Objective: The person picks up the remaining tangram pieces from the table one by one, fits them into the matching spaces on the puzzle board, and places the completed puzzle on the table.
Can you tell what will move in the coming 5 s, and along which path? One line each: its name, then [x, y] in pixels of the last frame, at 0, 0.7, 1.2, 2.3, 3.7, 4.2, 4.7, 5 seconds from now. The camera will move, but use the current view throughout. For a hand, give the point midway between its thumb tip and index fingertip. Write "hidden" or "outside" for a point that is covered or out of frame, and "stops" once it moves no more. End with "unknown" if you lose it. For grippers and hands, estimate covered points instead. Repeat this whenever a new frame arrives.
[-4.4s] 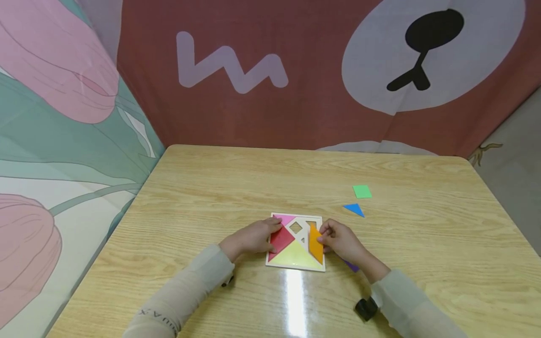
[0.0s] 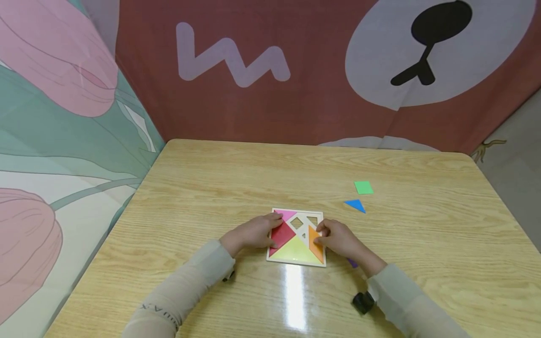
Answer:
right hand: [318, 237] [325, 230] [331, 225] [347, 214] [362, 204] [366, 202] stops

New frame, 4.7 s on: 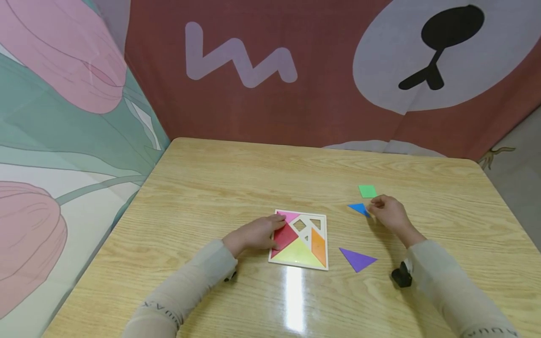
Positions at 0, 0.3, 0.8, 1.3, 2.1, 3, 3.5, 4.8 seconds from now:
right hand: [373, 205] [374, 204] [375, 200] [375, 196] [373, 193] stops

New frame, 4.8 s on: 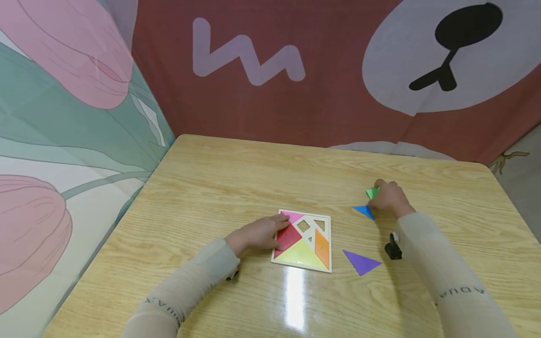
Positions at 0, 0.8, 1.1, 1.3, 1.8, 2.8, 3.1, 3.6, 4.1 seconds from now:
green square tangram piece: [374, 193] [372, 195] [369, 195] [366, 196] [359, 198] [348, 204] [345, 206] [341, 209] [337, 212]
right hand: [376, 195] [374, 195] [371, 196] [367, 197] [361, 198] [350, 204] [346, 207] [343, 209] [338, 212]

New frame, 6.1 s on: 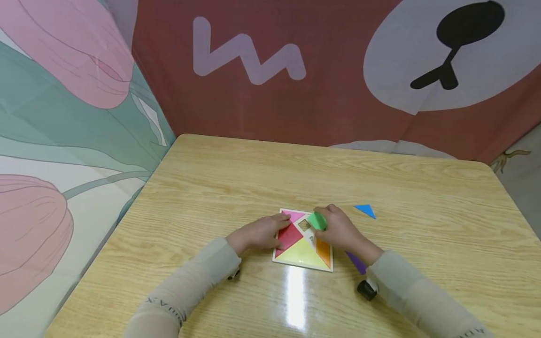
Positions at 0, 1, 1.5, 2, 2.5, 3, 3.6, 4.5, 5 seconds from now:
green square tangram piece: [317, 221] [309, 224] [307, 224] stops
right hand: [318, 222] [311, 224] [308, 224] stops

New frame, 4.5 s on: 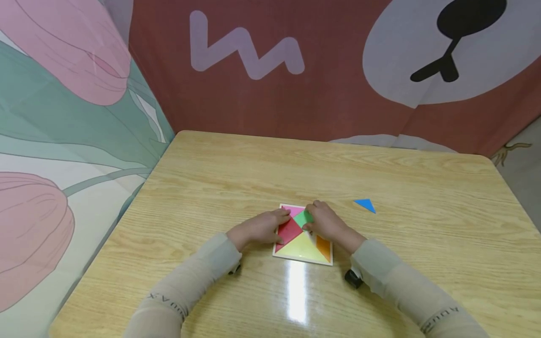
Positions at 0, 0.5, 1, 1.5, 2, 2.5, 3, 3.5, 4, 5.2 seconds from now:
right hand: [306, 221] [306, 219] [308, 220] [314, 220] [324, 215] [334, 213] [343, 214] [351, 212] [357, 207] [368, 204]

